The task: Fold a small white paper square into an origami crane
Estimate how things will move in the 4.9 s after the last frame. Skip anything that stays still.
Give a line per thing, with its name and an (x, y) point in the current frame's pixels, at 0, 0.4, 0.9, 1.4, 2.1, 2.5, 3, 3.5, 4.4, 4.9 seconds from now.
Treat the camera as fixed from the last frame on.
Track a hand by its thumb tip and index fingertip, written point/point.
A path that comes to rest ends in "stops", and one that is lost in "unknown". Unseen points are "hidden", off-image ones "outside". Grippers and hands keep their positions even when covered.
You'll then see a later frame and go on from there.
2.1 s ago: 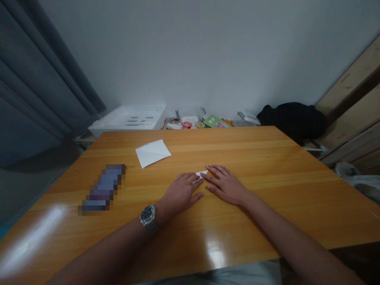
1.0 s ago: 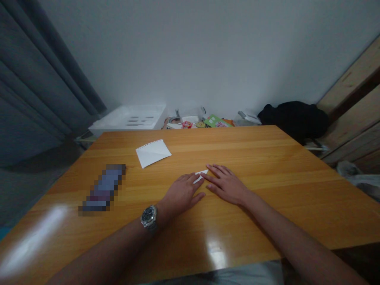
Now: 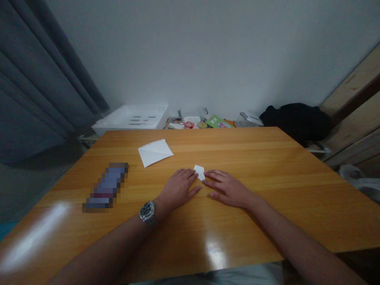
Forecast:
small folded white origami paper: (199, 173) (201, 174) (200, 174) (201, 174) (201, 176) (202, 178) (201, 179) (200, 179) (201, 181) (201, 183)
left hand: (201, 188)/(200, 176) (202, 192)/(203, 178) (201, 193)/(204, 181) (201, 192)/(204, 181) (202, 191)/(205, 183) (199, 182)/(200, 179) (198, 180)/(199, 173) (201, 178)/(199, 173) (202, 177)/(198, 174) (200, 175)/(199, 178)
right hand: (211, 196)/(203, 183) (211, 187)/(204, 177) (210, 187)/(204, 176) (208, 183)/(203, 177) (206, 174)/(205, 176) (204, 178)/(203, 172) (204, 179)/(204, 172) (202, 179)/(202, 174) (204, 177)/(205, 176) (205, 177)/(205, 177)

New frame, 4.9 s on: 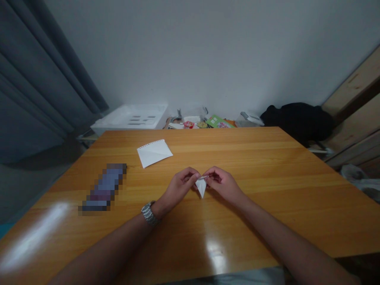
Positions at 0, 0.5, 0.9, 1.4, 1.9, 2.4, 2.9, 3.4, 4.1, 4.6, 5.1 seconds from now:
right hand: (205, 178)/(205, 178) (204, 178)/(206, 179) (206, 176)/(208, 178) (205, 178)/(205, 181) (204, 180)/(204, 183) (204, 181)/(203, 188) (205, 179)/(205, 184) (205, 180)/(205, 185) (205, 177)/(206, 184) (205, 177)/(205, 184) (207, 176)/(206, 179)

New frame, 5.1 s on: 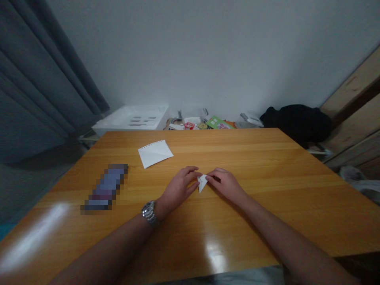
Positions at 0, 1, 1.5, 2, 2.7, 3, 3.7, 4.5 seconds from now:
left hand: (199, 183)/(202, 177) (204, 192)/(205, 180) (203, 189)/(204, 180) (200, 184)/(201, 178) (199, 180)/(200, 175) (196, 178)/(197, 176) (195, 182)/(198, 174) (197, 186)/(201, 185)
right hand: (207, 177)/(206, 180) (208, 181)/(206, 181) (208, 181)/(205, 179) (206, 182)/(206, 181) (205, 184)/(201, 174) (205, 184)/(201, 175) (210, 184)/(205, 181) (206, 189)/(204, 188)

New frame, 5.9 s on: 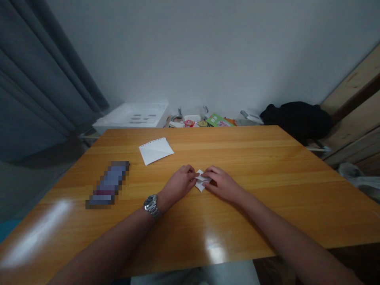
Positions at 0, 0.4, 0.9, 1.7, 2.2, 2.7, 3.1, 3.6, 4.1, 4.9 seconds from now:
small folded white origami paper: (201, 180) (201, 178) (200, 171) (202, 177) (202, 179) (202, 179) (204, 177) (204, 178) (206, 184) (205, 185)
left hand: (197, 179)/(201, 178) (197, 173)/(195, 177) (197, 170)/(197, 167) (195, 171)/(195, 170) (201, 175)/(200, 173) (201, 174)/(202, 172) (199, 177)/(203, 172) (199, 178)/(202, 172) (204, 178)/(201, 174) (203, 176)/(203, 178)
right hand: (204, 183)/(200, 178) (205, 174)/(205, 177) (203, 173)/(202, 169) (205, 175)/(204, 170) (205, 178)/(203, 173) (205, 175)/(203, 172) (208, 176)/(207, 173) (208, 176)/(207, 170) (208, 177)/(207, 177) (209, 176)/(207, 178)

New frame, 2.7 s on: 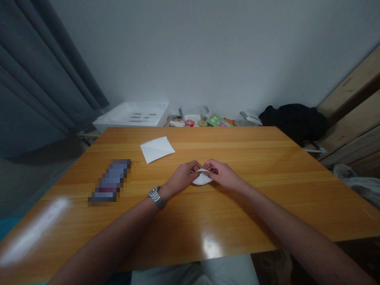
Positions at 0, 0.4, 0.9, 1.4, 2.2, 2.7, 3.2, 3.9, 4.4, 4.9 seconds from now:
small folded white origami paper: (202, 177) (204, 176) (204, 176) (206, 182) (205, 183) (201, 183) (203, 189) (204, 180) (205, 183) (206, 183)
left hand: (201, 173)/(202, 171) (199, 176)/(203, 171) (199, 177)/(202, 171) (205, 176)/(202, 173) (204, 175)/(203, 176) (202, 174)/(201, 177) (205, 180)/(203, 182) (204, 177)/(204, 174) (199, 173)/(200, 173) (198, 167)/(199, 169)
right hand: (205, 174)/(204, 171) (208, 174)/(207, 172) (208, 174)/(207, 169) (208, 176)/(207, 176) (209, 175)/(207, 177) (213, 176)/(206, 180) (206, 180)/(205, 185) (210, 175)/(206, 179) (208, 177)/(205, 176) (207, 178)/(205, 182)

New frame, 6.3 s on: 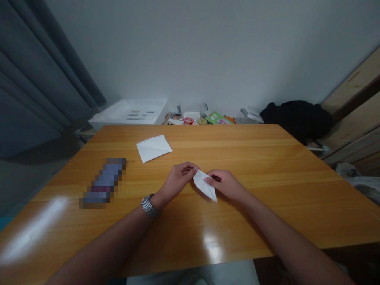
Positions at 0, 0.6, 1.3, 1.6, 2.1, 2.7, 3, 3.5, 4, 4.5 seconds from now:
small folded white origami paper: (204, 184) (205, 185) (207, 187) (208, 187) (205, 183) (204, 183) (203, 180) (206, 175) (208, 175) (204, 187)
left hand: (198, 169)/(199, 171) (201, 172)/(200, 173) (200, 171)/(203, 175) (200, 170)/(203, 176) (198, 171)/(197, 173) (202, 174)/(201, 177) (200, 172)/(199, 175) (198, 172)/(198, 174) (197, 172)/(198, 173) (204, 176)/(205, 176)
right hand: (205, 179)/(204, 183) (206, 180)/(204, 183) (206, 179)/(205, 184) (206, 178)/(205, 183) (209, 176)/(208, 178) (208, 176)/(206, 178) (209, 175)/(207, 179) (213, 171)/(211, 175) (215, 170)/(213, 175) (209, 178)/(207, 181)

